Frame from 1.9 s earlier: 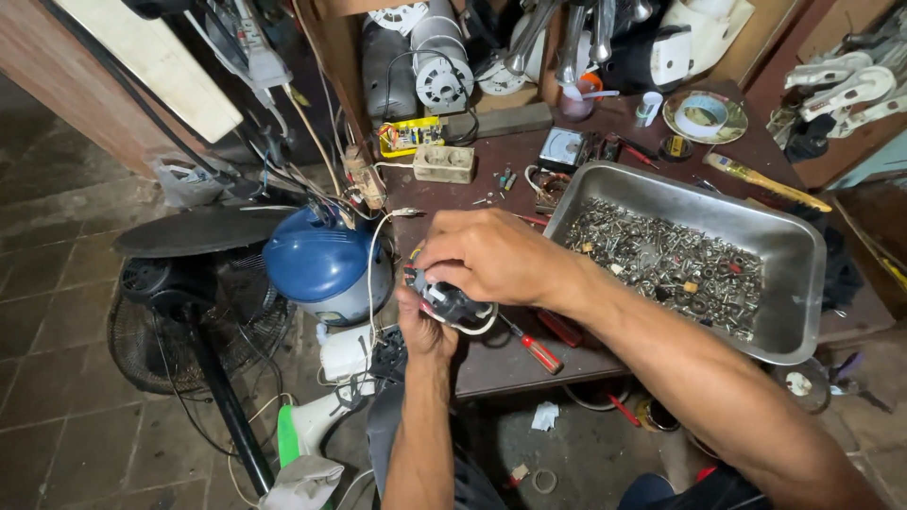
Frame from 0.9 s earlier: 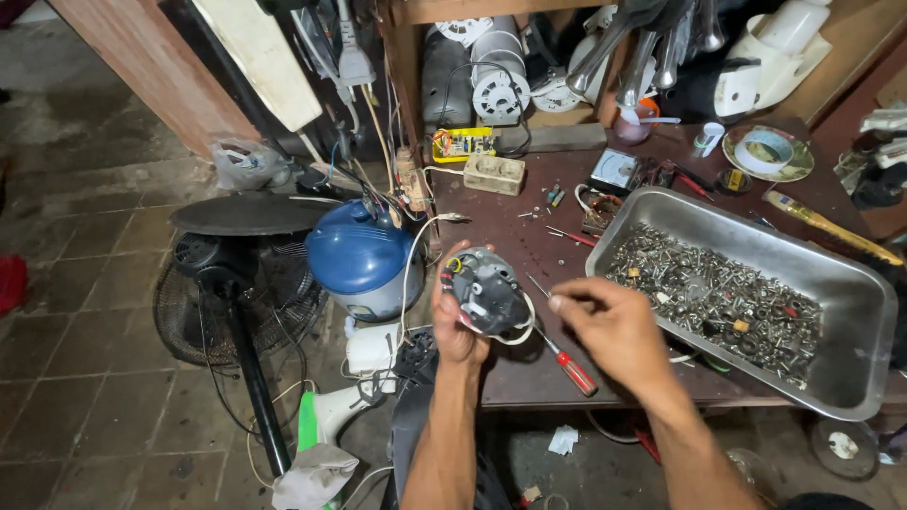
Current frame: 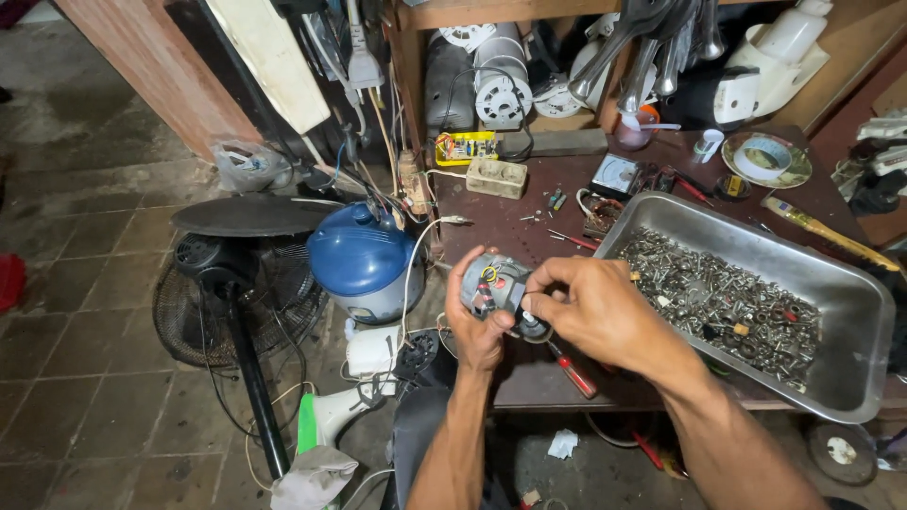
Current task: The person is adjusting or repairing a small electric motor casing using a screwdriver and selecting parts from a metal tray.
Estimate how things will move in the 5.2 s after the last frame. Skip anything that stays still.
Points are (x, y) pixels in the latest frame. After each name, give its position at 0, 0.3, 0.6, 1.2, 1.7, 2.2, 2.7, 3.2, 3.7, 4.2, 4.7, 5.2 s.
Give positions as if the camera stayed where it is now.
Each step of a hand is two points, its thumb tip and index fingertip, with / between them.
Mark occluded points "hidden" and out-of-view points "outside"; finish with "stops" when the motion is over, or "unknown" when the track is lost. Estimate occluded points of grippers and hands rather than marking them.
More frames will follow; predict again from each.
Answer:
long red-handled screwdriver: (583, 343) (583, 343) (583, 343) (583, 343) (583, 343) (583, 343) (567, 321) (580, 292) (554, 292) (551, 295) (580, 302) (598, 350)
left hand: (514, 321)/(478, 250) (508, 318)/(477, 250) (497, 319)/(482, 250) (495, 299)/(489, 253) (495, 283)/(492, 255) (503, 281)/(497, 257) (459, 267)/(466, 259) (471, 270)/(484, 266) (485, 275)/(485, 275) (507, 284)/(494, 255) (496, 276)/(478, 247) (489, 296)/(466, 251)
right hand: (526, 310)/(527, 302) (524, 308)/(514, 273) (533, 305)/(513, 283) (539, 302)/(529, 294) (543, 288)/(527, 276) (527, 289)/(517, 260) (604, 344)/(584, 331) (605, 331)/(590, 292) (587, 331)/(570, 288) (624, 320)/(589, 301) (576, 332)/(612, 314) (588, 379)/(606, 356)

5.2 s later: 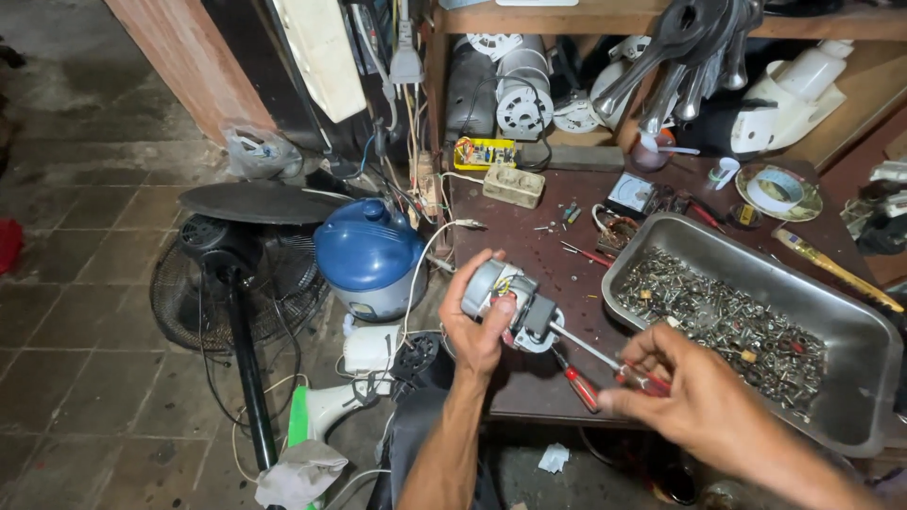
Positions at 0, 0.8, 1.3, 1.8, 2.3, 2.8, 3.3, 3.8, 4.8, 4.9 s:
small grey electric motor with wires: (509, 302) (510, 316) (517, 318) (527, 318) (529, 318) (534, 322) (536, 321) (542, 326) stops
long red-handled screwdriver: (618, 367) (598, 401) (599, 418) (602, 410) (596, 399) (601, 402) (601, 399) (621, 436) (595, 395) (592, 395)
left hand: (513, 303)/(491, 256) (515, 321)/(505, 267) (520, 326)/(512, 271) (533, 323)/(526, 271) (534, 321)/(529, 271) (540, 324)/(536, 275) (545, 323)/(536, 275) (549, 332)/(546, 279) (561, 324)/(551, 279) (555, 326)/(548, 280)
right hand: (605, 394)/(624, 373) (598, 422)/(601, 405) (590, 437)/(596, 417) (597, 432)/(599, 423) (607, 420)/(603, 424) (608, 422)/(599, 415) (604, 415)/(608, 397) (609, 429)/(613, 429) (607, 415)/(606, 412) (602, 412)/(598, 427)

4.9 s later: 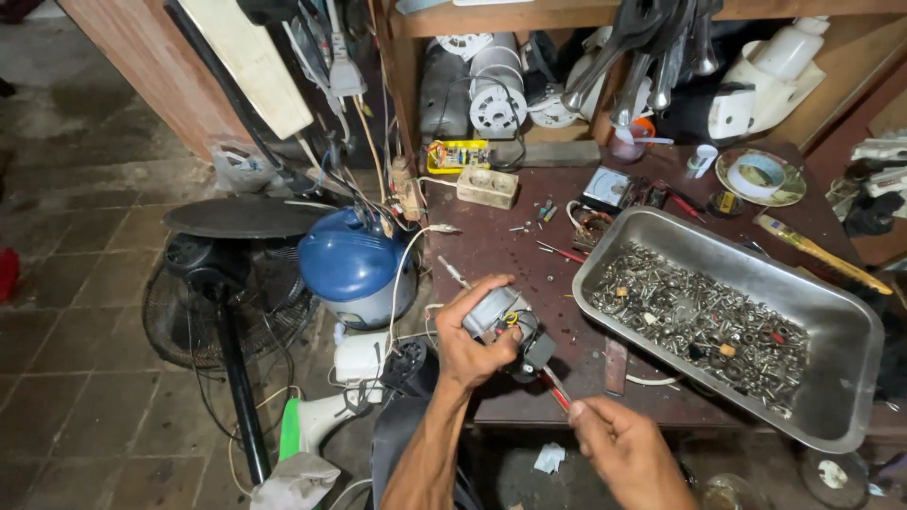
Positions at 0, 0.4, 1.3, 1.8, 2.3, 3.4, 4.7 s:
small grey electric motor with wires: (506, 327) (515, 325) (507, 320) (477, 311) (483, 314) stops
long red-handled screwdriver: (565, 395) (573, 386) (562, 360) (530, 357) (530, 363) (536, 361) hidden
left hand: (517, 328)/(510, 281) (525, 333)/(519, 285) (505, 315)/(499, 272) (474, 297)/(458, 265) (493, 299)/(467, 268) (499, 298)/(473, 271) (497, 296)/(476, 266)
right hand: (576, 411)/(574, 427) (583, 405)/(581, 414) (566, 359)/(568, 393) (522, 334)/(518, 302) (524, 331)/(525, 306) (532, 321)/(518, 312) (521, 322)/(506, 309)

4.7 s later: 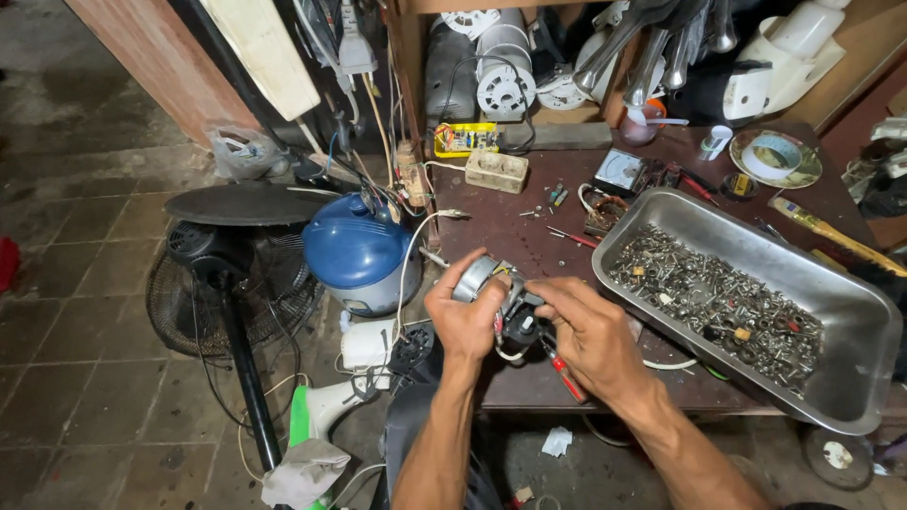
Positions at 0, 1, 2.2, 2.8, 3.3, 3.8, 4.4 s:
left hand: (511, 284)/(489, 254) (516, 283)/(493, 254) (527, 272)/(501, 248) (506, 271)/(488, 247) (500, 277)/(483, 250) stops
right hand: (538, 310)/(522, 297) (559, 304)/(539, 287) (556, 328)/(567, 292) (545, 308)/(533, 289) (529, 305)/(522, 289) (527, 309)/(525, 287) (525, 313)/(524, 285)

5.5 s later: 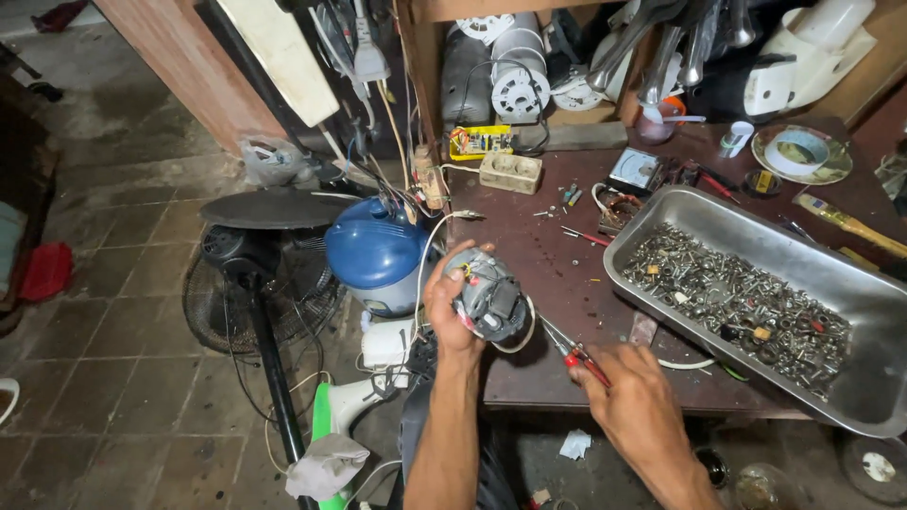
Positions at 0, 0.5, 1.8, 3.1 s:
small grey electric motor with wires: (488, 296) (489, 296) (516, 311) (445, 327)
long red-handled screwdriver: (584, 356) (571, 341) hidden (552, 341)
left hand: (459, 278)/(474, 245) (454, 266)/(459, 247) (481, 291)/(494, 261) (422, 282)/(456, 270)
right hand: (574, 374)/(586, 346) (578, 355)/(585, 327) (552, 339)/(554, 306) (538, 282)/(530, 263)

